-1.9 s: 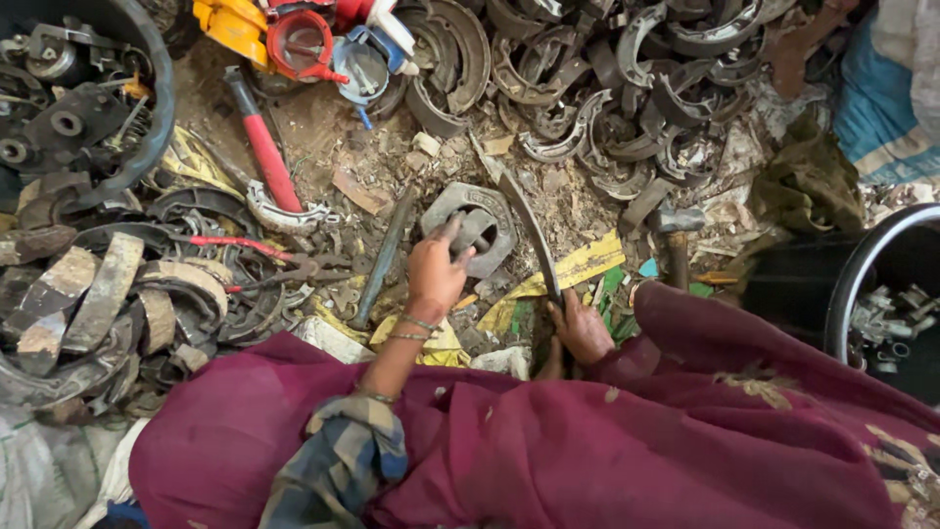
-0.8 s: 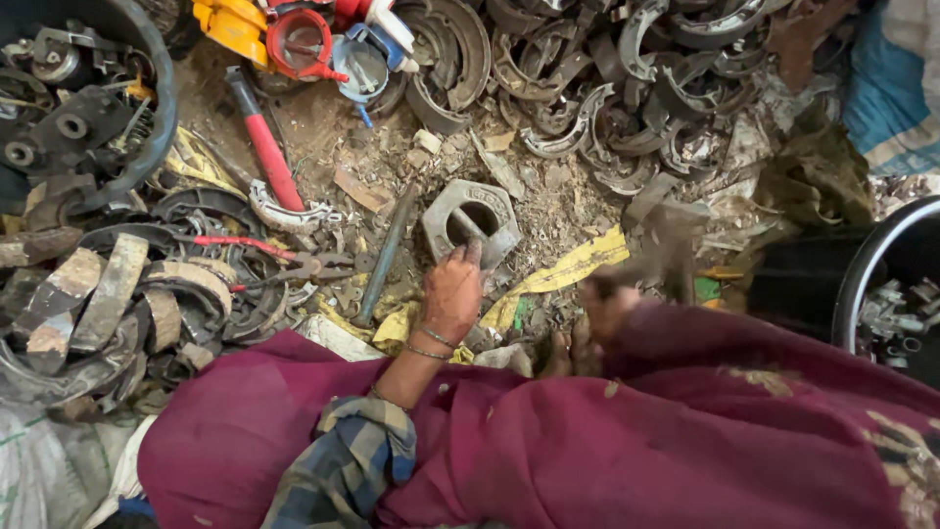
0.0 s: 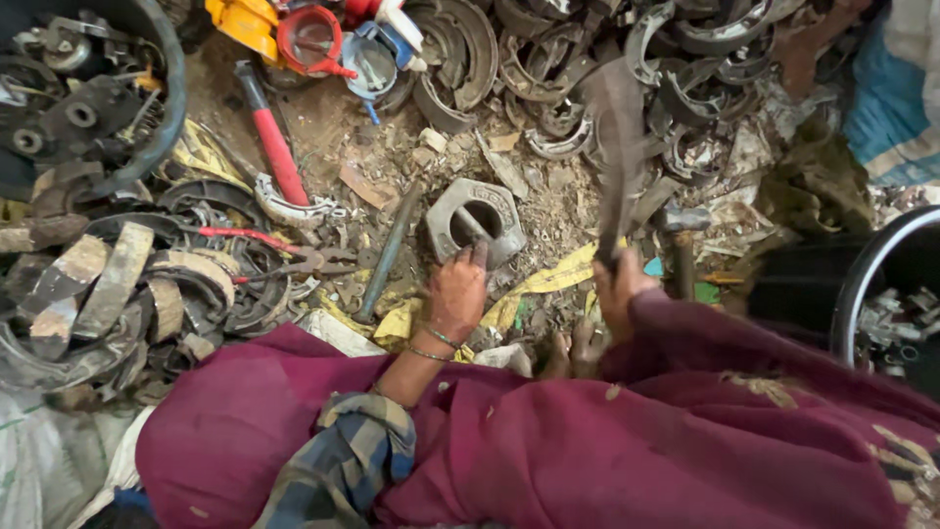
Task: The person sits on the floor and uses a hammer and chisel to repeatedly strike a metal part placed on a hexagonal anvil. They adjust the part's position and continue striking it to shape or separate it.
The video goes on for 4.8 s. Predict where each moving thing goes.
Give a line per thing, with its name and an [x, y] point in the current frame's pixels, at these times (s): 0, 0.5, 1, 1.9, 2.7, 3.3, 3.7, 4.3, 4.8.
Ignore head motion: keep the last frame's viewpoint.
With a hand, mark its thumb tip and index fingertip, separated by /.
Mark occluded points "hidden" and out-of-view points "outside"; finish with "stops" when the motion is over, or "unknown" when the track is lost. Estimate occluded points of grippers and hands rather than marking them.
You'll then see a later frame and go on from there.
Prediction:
curved machete with dark handle: [620, 169] [609, 172] [563, 211] [563, 220] [641, 237] [527, 239] [668, 180] [591, 192] [591, 192]
curved metal brake shoe: [504, 245] [506, 246] [505, 250] [504, 248] [508, 244] [509, 245] [498, 243] [490, 232] [495, 227]
left hand: [481, 272]/[478, 245] [481, 272]/[481, 245] [483, 273]/[482, 249] [490, 270]/[481, 246] [493, 272]/[485, 244] [493, 270]/[486, 244] [490, 263]/[473, 232] [501, 264]/[468, 235] [480, 270]/[484, 246]
right hand: [599, 274]/[611, 271] [601, 285]/[617, 273] [582, 301]/[596, 290] [575, 297]/[584, 291] [585, 281]/[597, 269] [574, 293]/[584, 285] [619, 253]/[639, 242] [635, 253]/[642, 234] [668, 268]/[677, 253]

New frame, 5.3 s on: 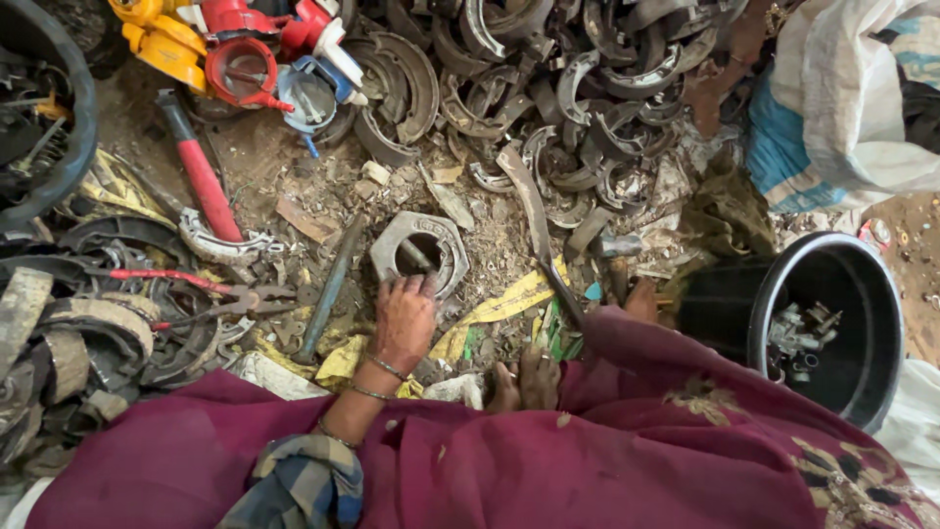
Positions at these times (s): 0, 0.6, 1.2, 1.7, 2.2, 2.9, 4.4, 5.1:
small sledge hammer with wooden handle: [618, 254] [625, 253] [532, 280] [488, 277] [600, 292] [518, 273] [507, 297] [499, 293]
left hand: [437, 300]/[431, 273] [430, 301]/[434, 277] [435, 302]/[436, 293] [433, 308]/[433, 305] [433, 309]/[432, 310] [428, 312]/[430, 308] [453, 283]/[432, 231] [430, 285]/[437, 260]
right hand: [607, 287]/[615, 274] [615, 285]/[622, 283] [527, 321]/[548, 292] [504, 314]/[521, 286] [537, 307]/[551, 283] [512, 328]/[526, 305] stops

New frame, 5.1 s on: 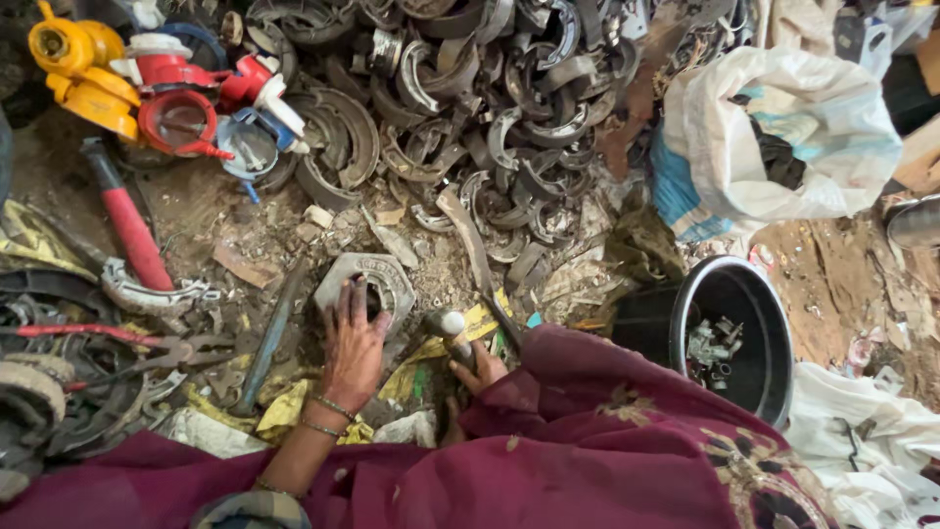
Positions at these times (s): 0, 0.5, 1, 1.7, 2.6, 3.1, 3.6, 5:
small sledge hammer with wooden handle: [451, 329] [457, 324] [488, 298] [527, 299] [569, 321] [596, 320] [533, 289] [608, 334]
curved metal brake shoe: [392, 287] [398, 287] [405, 290] [405, 292] [407, 294] [413, 287] stops
left hand: [381, 328]/[386, 303] [389, 344]/[395, 327] [393, 340]/[394, 320] [397, 344]/[395, 323] [398, 344]/[394, 326] [394, 340]/[397, 320] [400, 341]/[394, 331] [411, 335]/[398, 317]
right hand: [468, 363]/[481, 338] [464, 362]/[479, 340] [470, 357]/[485, 335] [494, 341]/[506, 324] [480, 328]/[488, 313] [473, 335]/[481, 322] [500, 329]/[503, 317] [502, 340]/[512, 317]

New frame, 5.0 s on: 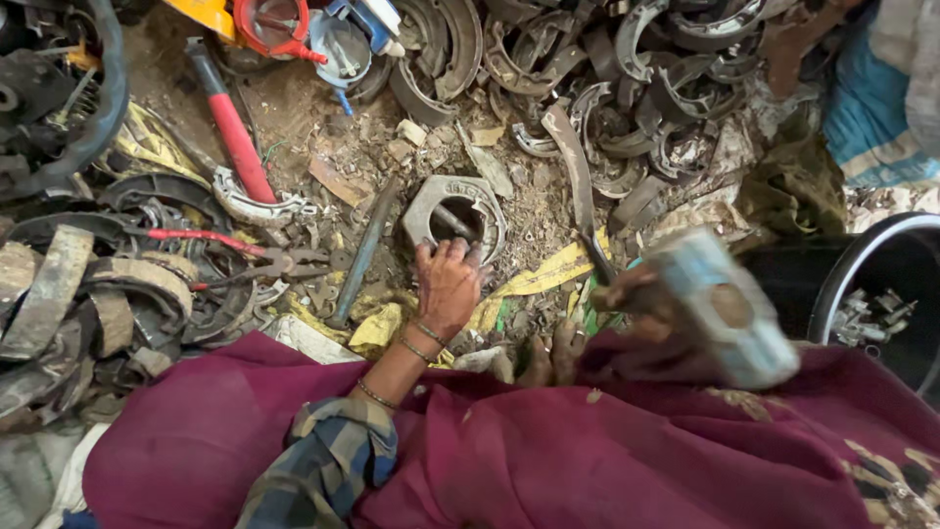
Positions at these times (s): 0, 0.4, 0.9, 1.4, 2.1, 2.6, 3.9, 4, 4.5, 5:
small sledge hammer with wooden handle: [717, 307] [580, 235] [549, 249] [557, 255] [533, 254] [715, 289] [723, 283] [603, 264] [540, 232] [547, 261]
left hand: [489, 270]/[478, 249] [470, 272]/[472, 244] [472, 274]/[477, 253] [475, 272]/[474, 260] [469, 269]/[472, 258] [473, 275]/[477, 252] [466, 278]/[471, 271] [467, 276]/[472, 272] [454, 265]/[461, 241] [474, 234]/[475, 228]
right hand: [589, 292]/[602, 268] [584, 292]/[600, 269] [558, 275]/[571, 255] [546, 281]/[561, 260] [574, 285]/[580, 270] [585, 283]/[591, 265] [621, 276]/[626, 252] [576, 281]/[584, 261] [550, 279]/[570, 263] [552, 294]/[574, 269]

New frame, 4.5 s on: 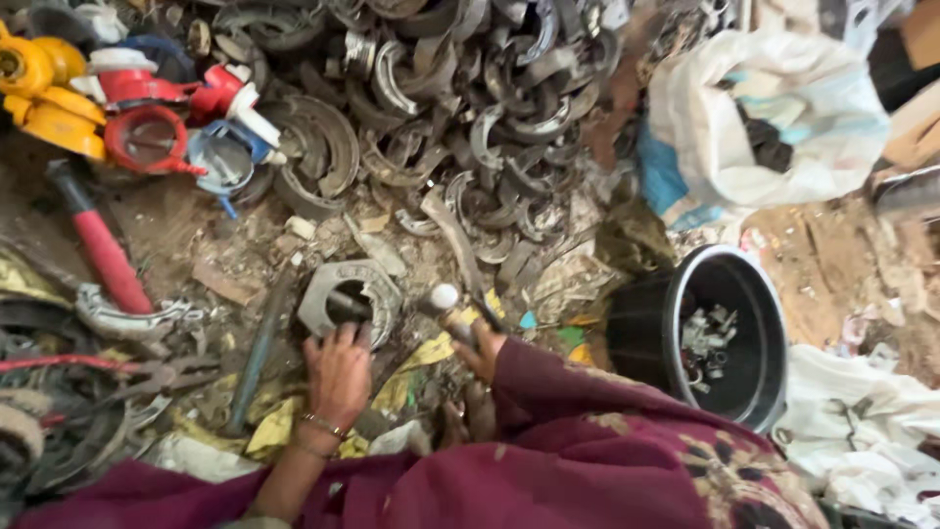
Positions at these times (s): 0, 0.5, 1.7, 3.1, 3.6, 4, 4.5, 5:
small sledge hammer with wooden handle: [444, 306] [458, 329] [457, 336] [452, 337] [531, 298] [536, 303] stops
left hand: [364, 356]/[368, 330] [378, 321]/[379, 315] [379, 336]/[382, 316] [380, 355]/[371, 321] [381, 352]/[369, 315] [377, 351]/[366, 315] [368, 351]/[357, 319] [363, 352]/[356, 318]
right hand: [460, 348]/[477, 330] [469, 361]/[485, 333] [466, 369]/[481, 346] [460, 369]/[474, 347] [541, 374]/[533, 326] [543, 353]/[558, 339] [614, 407]/[573, 353] [464, 511]/[428, 482]

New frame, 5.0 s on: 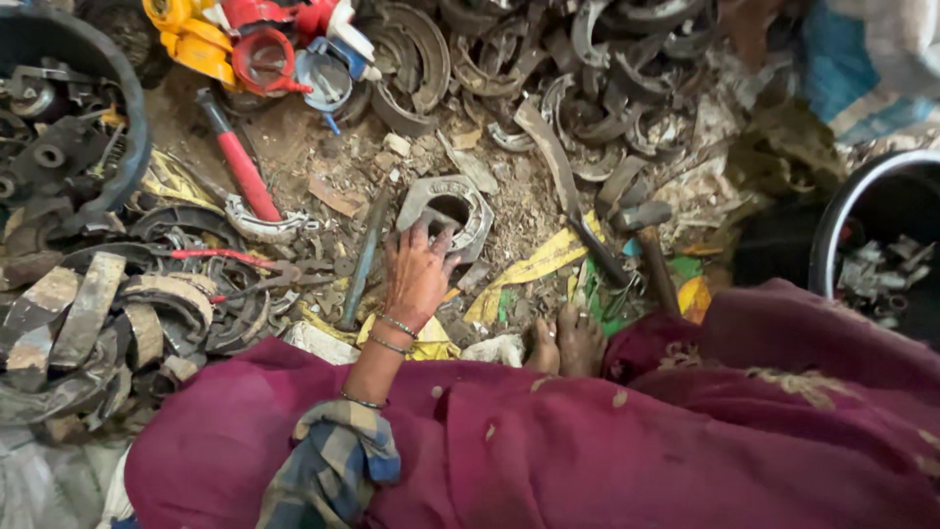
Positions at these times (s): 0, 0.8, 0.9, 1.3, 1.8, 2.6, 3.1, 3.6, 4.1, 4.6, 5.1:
curved machete with dark handle: [564, 179] [564, 179] [564, 179] [564, 179] [564, 179] [564, 179] [564, 179] [564, 179] [554, 194] [600, 138] [548, 164]
curved metal brake shoe: [476, 215] [494, 208] [497, 206] [490, 203] [483, 202] [492, 203] [474, 207] [476, 224] [471, 221] [470, 227] [471, 230]
left hand: [460, 259]/[454, 226] [469, 255]/[468, 218] [470, 251]/[468, 215] [462, 250]/[459, 215] [460, 247]/[455, 214] [464, 252]/[465, 215] [473, 251]/[458, 206] [462, 232]/[454, 218] [471, 250]/[452, 214] [464, 245]/[451, 215] [465, 249]/[450, 221]
right hand: [529, 403]/[498, 372] [667, 325]/[669, 314] [655, 323]/[655, 311] [530, 404]/[483, 381] [503, 368]/[464, 323] [568, 287]/[554, 253] [599, 261]/[620, 238] [600, 267]/[615, 238] [563, 248]/[560, 272] [575, 254]/[589, 226] [566, 266]/[578, 244]

